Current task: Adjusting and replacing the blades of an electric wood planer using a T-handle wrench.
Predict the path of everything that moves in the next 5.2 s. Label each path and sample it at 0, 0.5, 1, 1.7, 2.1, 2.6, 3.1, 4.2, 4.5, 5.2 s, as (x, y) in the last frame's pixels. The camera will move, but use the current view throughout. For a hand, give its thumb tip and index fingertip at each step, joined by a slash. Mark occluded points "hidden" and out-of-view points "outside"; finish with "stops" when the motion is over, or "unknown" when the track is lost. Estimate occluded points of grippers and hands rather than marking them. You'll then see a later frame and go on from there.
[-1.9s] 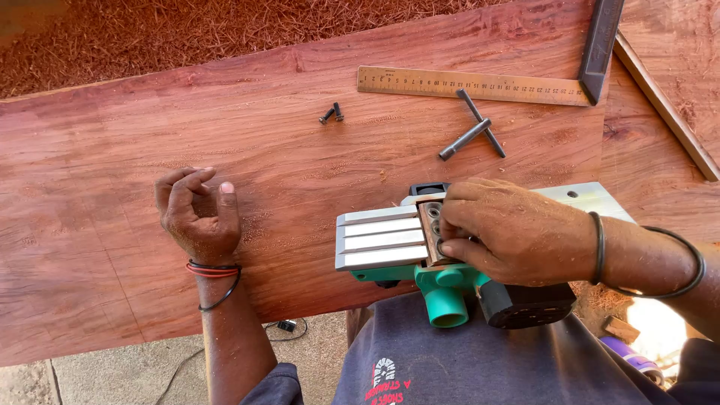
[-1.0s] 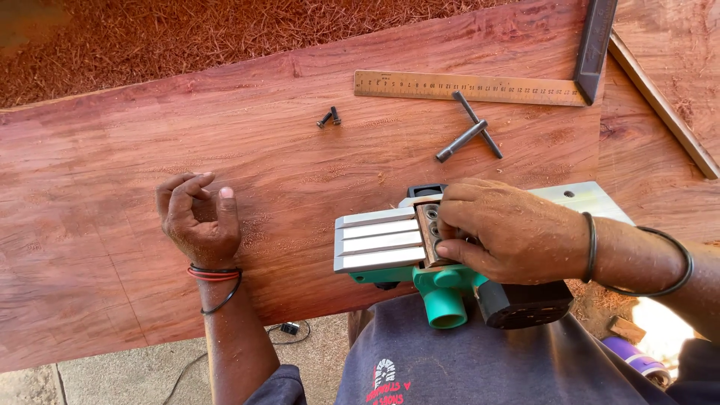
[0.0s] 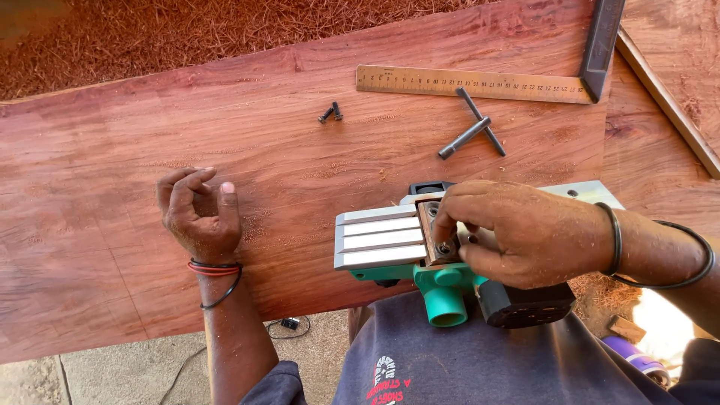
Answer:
left hand: (224, 182)/(212, 173) (223, 182)/(212, 173) (222, 182)/(211, 172) (223, 180)/(213, 175) (222, 182)/(211, 174) (224, 182)/(212, 173) (222, 183)/(212, 174) (222, 181)/(211, 173) (223, 182)/(212, 173) (433, 272)/(430, 250)
right hand: (469, 254)/(452, 244) (455, 257)/(448, 226) (467, 248)/(448, 245) (448, 252)/(445, 224) (447, 253)/(454, 234) (474, 253)/(445, 222) (471, 248)/(448, 247) (452, 247)/(448, 236) (467, 203)/(455, 193) (524, 207)/(512, 214)

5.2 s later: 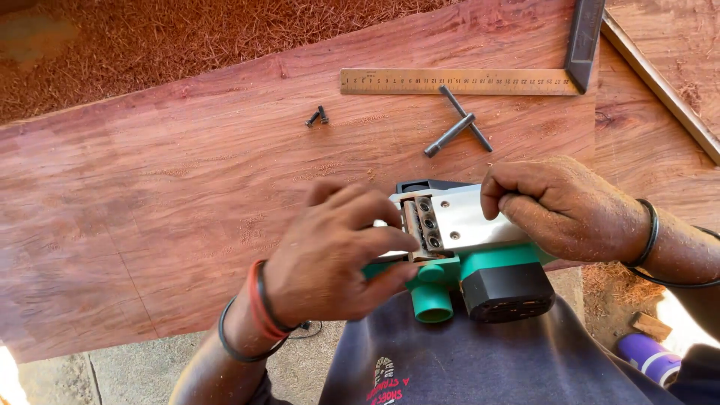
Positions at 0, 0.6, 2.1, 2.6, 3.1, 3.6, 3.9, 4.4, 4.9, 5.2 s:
black three-hole clamp plate: (429, 223) hidden (346, 143) (325, 138) stops
small black bolt: hidden hidden (352, 101) (320, 102) (317, 92) stops
slotted metal planer blade: hidden hidden (423, 236) (423, 236) (423, 236) (418, 237) (419, 236) (417, 233) (413, 226) (450, 209)
left hand: (412, 274)/(409, 252) (435, 251)/(425, 245) (311, 166)/(327, 164) (290, 166)/(301, 156) (261, 167)/(257, 163) (265, 167)/(257, 163) (265, 167)/(258, 165) (264, 168)/(259, 166) (263, 167)/(257, 166) (260, 169)/(255, 170)
right hand: (511, 205)/(500, 213) (522, 203)/(511, 209) (354, 106)/(355, 96) (327, 107)/(321, 92) (436, 241)/(436, 228) (424, 281)/(432, 263) (423, 276)/(437, 257) (428, 273)/(451, 259) (439, 261)/(435, 246) (488, 185)/(495, 179)

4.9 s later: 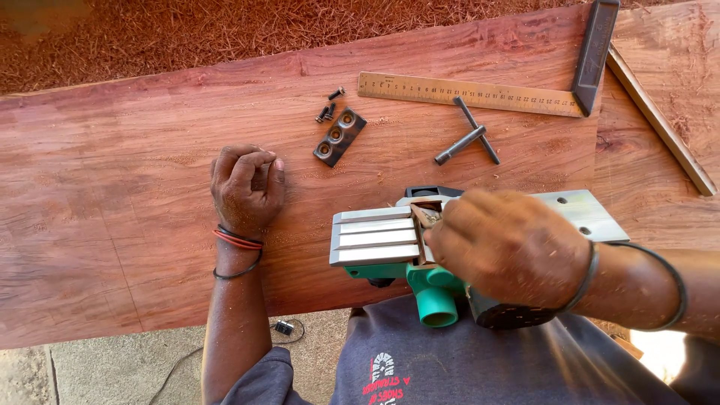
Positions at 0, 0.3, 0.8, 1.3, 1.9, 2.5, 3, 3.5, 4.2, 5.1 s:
slotted metal planer blade: (428, 222) (468, 203) (599, 144) (683, 178) (665, 193) stops
left hand: (274, 160)/(269, 158) (272, 161)/(267, 162) (264, 151)/(259, 150) (254, 149)/(250, 153) (251, 154)/(245, 157) (257, 149)/(252, 152) (263, 151)/(258, 147) (424, 288)/(434, 253) (426, 286)/(427, 268) (424, 279)/(431, 258)
right hand: (453, 254)/(450, 239) (507, 181)/(512, 177) (655, 126)/(635, 139) outside/(701, 180) (684, 197)/(709, 175) (593, 223)/(648, 187) (618, 222)/(679, 183) (669, 242)/(663, 164) (622, 213)/(609, 156) (620, 200)/(594, 160)

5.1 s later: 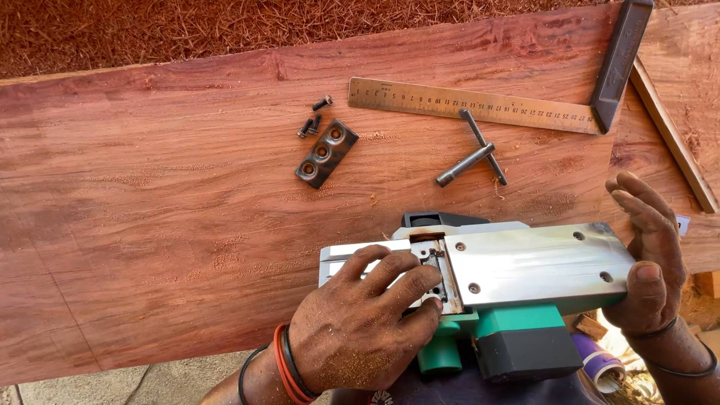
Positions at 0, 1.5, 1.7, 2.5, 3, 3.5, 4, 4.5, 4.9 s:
left hand: (420, 334)/(429, 309) (420, 349)/(435, 290) (412, 341)/(414, 264) (415, 344)/(421, 273) (413, 345)/(418, 292) (412, 341)/(432, 299) (413, 339)/(436, 302) (413, 340)/(433, 305) (410, 337)/(437, 258)
right hand: (651, 260)/(616, 196) (628, 252)/(596, 196) (632, 252)/(596, 196) (629, 249)/(585, 203) (629, 249)/(578, 204) (629, 251)/(575, 207) (628, 250)/(573, 208) stops

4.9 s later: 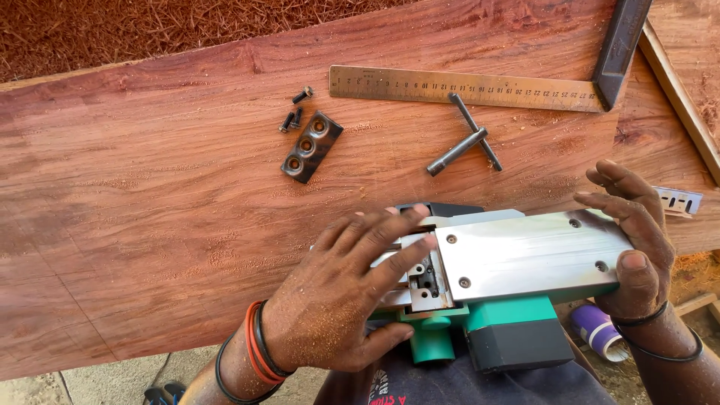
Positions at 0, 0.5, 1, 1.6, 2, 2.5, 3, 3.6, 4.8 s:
left hand: (405, 334)/(433, 256) (403, 335)/(412, 305) (400, 333)/(415, 305) (406, 341)/(413, 283) (413, 344)/(432, 298) (407, 332)/(425, 298) (406, 336)/(424, 287) (401, 334)/(432, 276) (415, 319)/(440, 296)
right hand: (638, 252)/(581, 201) (634, 250)/(579, 201) (626, 247)/(572, 201) (632, 238)/(576, 205) (620, 236)/(567, 203) (632, 254)/(575, 204) (631, 259)/(574, 205) (630, 258)/(575, 201) (638, 254)/(583, 202)

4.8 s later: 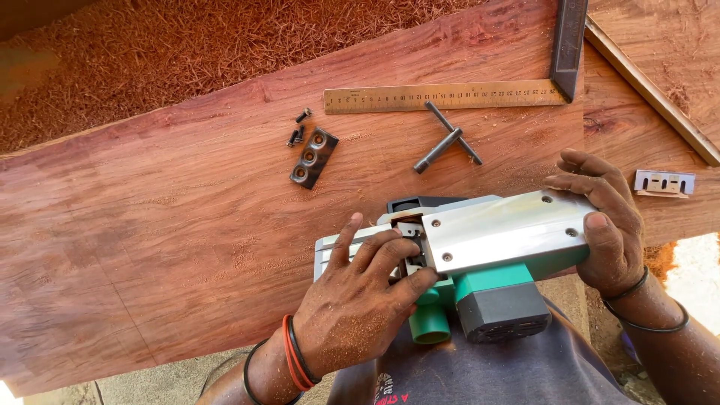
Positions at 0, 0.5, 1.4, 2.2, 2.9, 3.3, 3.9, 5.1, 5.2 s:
green electric wood planer: (456, 252) (454, 254) (453, 252) (445, 252) (444, 249) (439, 248) (447, 246) (453, 246) (453, 246)
left hand: (410, 301)/(428, 275) (375, 272)/(361, 231) (383, 226)/(405, 206) (382, 222)/(399, 205) (381, 220)/(399, 206) (370, 222)/(385, 210) (376, 216)/(389, 205) (360, 206)/(363, 178) (348, 199)/(341, 170)
right hand: (598, 211)/(553, 178) (584, 213)/(555, 181) (588, 207)/(542, 183) (582, 206)/(538, 181) (577, 207)/(534, 182) (583, 209)/(536, 182) (593, 207)/(546, 180) (629, 199)/(708, 184) (629, 198)/(707, 182)

